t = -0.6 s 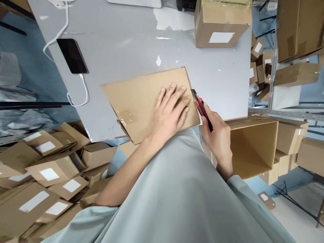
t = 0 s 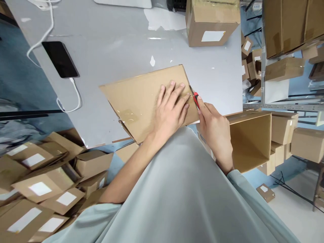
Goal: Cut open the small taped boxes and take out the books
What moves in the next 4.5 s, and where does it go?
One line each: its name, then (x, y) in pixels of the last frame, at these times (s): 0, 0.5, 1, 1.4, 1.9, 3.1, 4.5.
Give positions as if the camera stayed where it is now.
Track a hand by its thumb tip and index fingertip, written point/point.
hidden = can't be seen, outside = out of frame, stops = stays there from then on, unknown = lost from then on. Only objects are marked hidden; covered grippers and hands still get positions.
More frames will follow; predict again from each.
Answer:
long taped cardboard box: (148, 103) (151, 102) (155, 100) (154, 100) (153, 101) (121, 110) (133, 113)
red and black utility knife: (197, 101) (200, 106) (202, 112) (201, 111) (200, 112) (186, 95) (125, 118)
left hand: (189, 105)/(193, 93) (191, 105)/(194, 96) (190, 105)/(193, 94) (191, 106)/(193, 93) (190, 105)/(193, 96) (81, 149)/(52, 130) (119, 129)/(118, 110)
right hand: (203, 114)/(195, 95) (207, 124)/(199, 105) (208, 127)/(202, 110) (208, 128)/(202, 109) (202, 128)/(197, 108) (181, 98)/(187, 101) (126, 122)/(127, 111)

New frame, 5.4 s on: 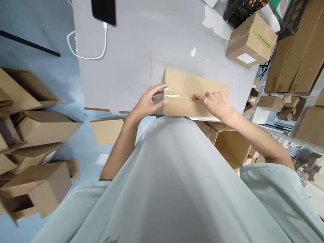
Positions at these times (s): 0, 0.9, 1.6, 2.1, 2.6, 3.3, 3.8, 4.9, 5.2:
long taped cardboard box: (195, 95) (184, 97) (219, 95) (215, 100) (211, 98) (208, 98) (211, 100) (227, 97) (226, 98)
red and black utility knife: (196, 98) (222, 105) (254, 98) (248, 104) (200, 116) (192, 108) (193, 127) (239, 109) (238, 107)
left hand: (169, 102)/(167, 85) (161, 98)/(148, 82) (182, 100)/(180, 87) (192, 84)/(190, 71) (196, 89)/(194, 73) (195, 89)/(194, 74) (197, 91)/(194, 75) (238, 104)/(238, 95) (236, 104)/(236, 96)
right hand: (205, 99)/(197, 96) (220, 102)/(218, 105) (247, 100)/(242, 98) (245, 103)/(247, 97) (199, 122)/(200, 106) (188, 119)/(196, 100) (195, 138)/(194, 124) (238, 113)/(240, 103) (239, 112)/(239, 101)

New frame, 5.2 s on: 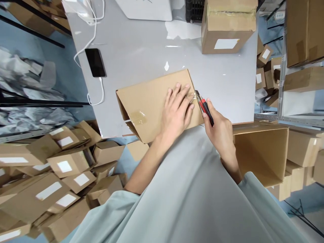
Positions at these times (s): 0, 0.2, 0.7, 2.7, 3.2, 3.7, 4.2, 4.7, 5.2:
long taped cardboard box: (158, 105) (157, 107) (157, 109) (163, 100) (160, 105) (157, 105) (158, 111) (150, 110) (145, 106)
red and black utility knife: (205, 108) (204, 107) (201, 104) (210, 100) (210, 107) (209, 106) stops
right hand: (205, 115)/(205, 99) (204, 115)/(205, 97) (199, 117)/(204, 95) (206, 101)/(207, 100) (207, 103)/(208, 106) unknown

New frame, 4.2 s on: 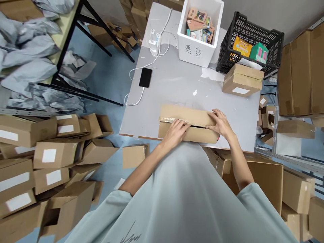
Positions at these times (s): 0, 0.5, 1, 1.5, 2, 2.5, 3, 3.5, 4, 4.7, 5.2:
long taped cardboard box: (189, 124) (189, 122) (189, 118) (190, 124) (189, 120) (193, 115) (193, 116) (190, 116) stops
small peach book with landscape cover: hidden hidden hidden hidden (213, 120) (211, 121) (209, 123) (184, 116) (188, 108) (200, 105) (200, 116)
left hand: (183, 131)/(191, 125) (179, 146)/(187, 150) (191, 141)/(190, 143) (183, 137)/(179, 136) (180, 133)/(183, 127) (212, 124)/(213, 127) (202, 120)/(202, 124) (185, 101)/(191, 98) (180, 118)/(182, 122) (190, 120)/(194, 119) (188, 119)/(189, 118)
right hand: (206, 126)/(207, 114) (212, 101)/(211, 103) (205, 106)/(201, 107) (199, 140)/(204, 139) (214, 139)/(212, 136) (215, 137)/(210, 136) (213, 137)/(208, 136) (198, 125)/(196, 127) (200, 122)/(197, 123) (199, 123)/(198, 113) (209, 122)/(207, 117)

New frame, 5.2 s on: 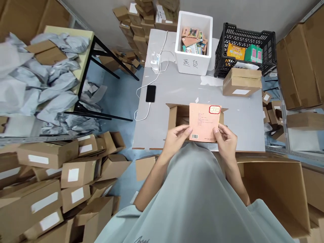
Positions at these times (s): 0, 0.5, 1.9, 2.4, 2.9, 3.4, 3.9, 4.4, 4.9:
small peach book with landscape cover: (205, 123) (204, 118) (183, 129) (206, 121) (219, 130) (225, 123) (219, 132) (221, 142) (223, 131)
left hand: (193, 128)/(194, 125) (197, 131)/(199, 130) (173, 134)/(175, 132) (204, 143)/(207, 136) (212, 135)/(210, 133) (227, 143)/(232, 137) (210, 137)/(206, 131) (209, 141)/(207, 137) (211, 140)/(208, 131)
right hand: (214, 127)/(211, 123) (202, 134)/(203, 122) (190, 141)/(195, 128) (199, 139)/(202, 127) (228, 133)/(223, 126) (220, 141)/(219, 130) (228, 139)/(221, 134) (233, 142)/(228, 139) (233, 139)/(227, 135)

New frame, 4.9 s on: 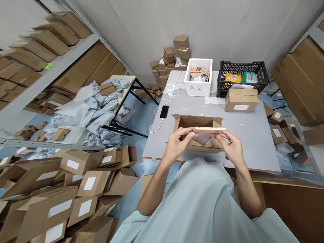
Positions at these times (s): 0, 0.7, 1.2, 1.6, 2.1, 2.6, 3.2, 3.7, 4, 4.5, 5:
long taped cardboard box: (197, 134) (197, 134) (197, 134) (197, 134) (197, 134) (198, 138) (166, 157) (132, 190) (128, 194) (122, 200) (122, 200)
small peach book with landscape cover: (210, 130) (206, 128) (214, 125) (204, 125) (203, 57) (203, 57) hidden hidden hidden hidden hidden
left hand: (195, 133)/(196, 129) (199, 130)/(196, 123) (214, 137)/(216, 132) (197, 128)/(198, 120) (175, 72)/(170, 67) (171, 132)/(176, 137) (112, 193)/(129, 184) unknown
right hand: (216, 135)/(214, 134) (213, 133)/(214, 125) (213, 132)/(207, 126) (211, 134)/(211, 129) (216, 81)/(217, 79) (222, 143)/(219, 143) (177, 152)/(177, 149) (107, 195)/(118, 187) (102, 199)/(106, 196) (112, 202)/(112, 202) (133, 181)/(136, 180)

